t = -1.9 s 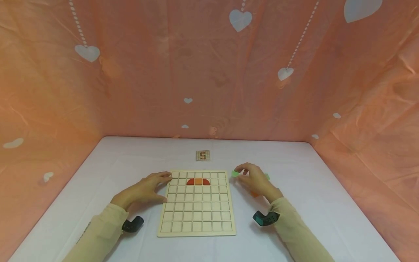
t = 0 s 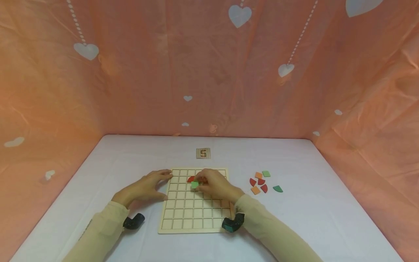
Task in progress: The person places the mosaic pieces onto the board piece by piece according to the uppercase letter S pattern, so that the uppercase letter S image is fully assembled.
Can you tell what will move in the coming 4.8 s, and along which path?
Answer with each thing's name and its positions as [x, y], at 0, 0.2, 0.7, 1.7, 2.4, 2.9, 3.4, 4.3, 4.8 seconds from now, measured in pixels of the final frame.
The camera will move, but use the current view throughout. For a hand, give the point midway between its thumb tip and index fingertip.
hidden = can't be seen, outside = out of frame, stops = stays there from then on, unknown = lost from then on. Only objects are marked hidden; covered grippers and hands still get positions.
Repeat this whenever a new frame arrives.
right hand: [191, 185] [189, 186] [187, 187] [187, 187] [187, 187] [187, 188] [192, 186] [221, 176] [239, 170]

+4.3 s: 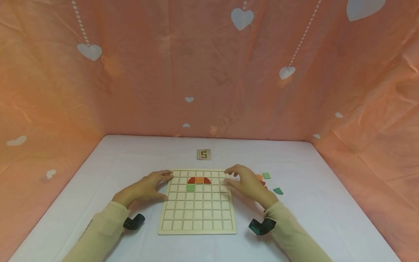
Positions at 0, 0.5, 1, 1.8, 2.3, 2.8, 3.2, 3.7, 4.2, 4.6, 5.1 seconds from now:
red quarter-circle mosaic piece: [253, 184] [253, 184] [253, 184] [253, 183] [252, 182] [250, 180] [248, 179] [245, 178] [240, 177] [235, 180] [223, 184]
right hand: [222, 177] [239, 172] [246, 178] [250, 186] [249, 186] [248, 182] [245, 181] [242, 179] [237, 179] [232, 182] [218, 186]

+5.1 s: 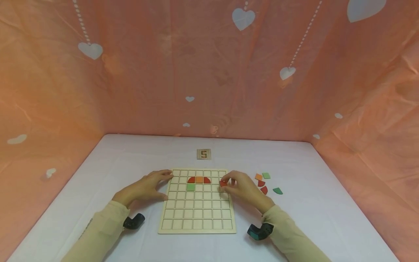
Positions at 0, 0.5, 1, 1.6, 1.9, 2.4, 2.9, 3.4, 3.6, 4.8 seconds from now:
red quarter-circle mosaic piece: [223, 183] [211, 187] [200, 190] [192, 194] stops
right hand: [218, 186] [207, 189] [197, 192] [188, 197] [187, 199] [187, 198] [186, 196] [185, 196] [187, 196] [202, 192]

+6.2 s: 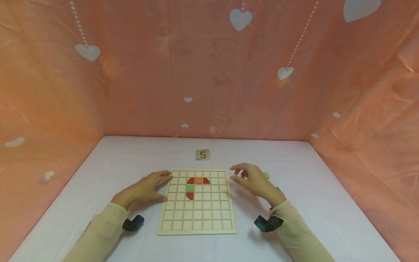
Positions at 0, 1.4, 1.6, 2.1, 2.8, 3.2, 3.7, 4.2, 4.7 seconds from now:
orange square mosaic piece: hidden [258, 177] [258, 177] [257, 175] [255, 170] [251, 170] [242, 173] [233, 179] [220, 186]
right hand: [228, 174] [255, 177] [255, 178] [254, 177] [251, 172] [247, 171] [240, 173] [230, 179] [216, 187]

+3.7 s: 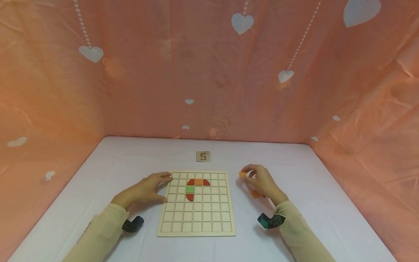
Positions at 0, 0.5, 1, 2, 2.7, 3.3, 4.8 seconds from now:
orange square mosaic piece: [242, 175] [233, 181] [220, 188] [201, 196] stops
right hand: [240, 175] [230, 181] [216, 188] [197, 197] [194, 198] [194, 199] [211, 187]

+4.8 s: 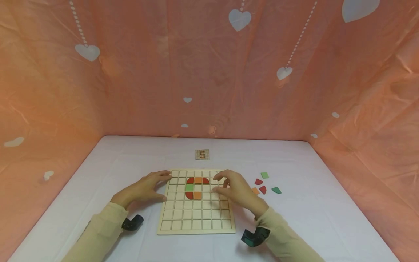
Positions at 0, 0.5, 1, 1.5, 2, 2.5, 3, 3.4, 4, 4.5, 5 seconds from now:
dark green quarter-circle mosaic piece: [276, 190] [276, 190] [276, 190] [276, 190] [276, 190] [276, 190] [276, 189] [275, 187] [269, 180] [261, 176] [253, 177]
right hand: [211, 185] [225, 179] [237, 177] [253, 177] [265, 181] [272, 188] [273, 190] [273, 188] [265, 179] [257, 175] [251, 176]

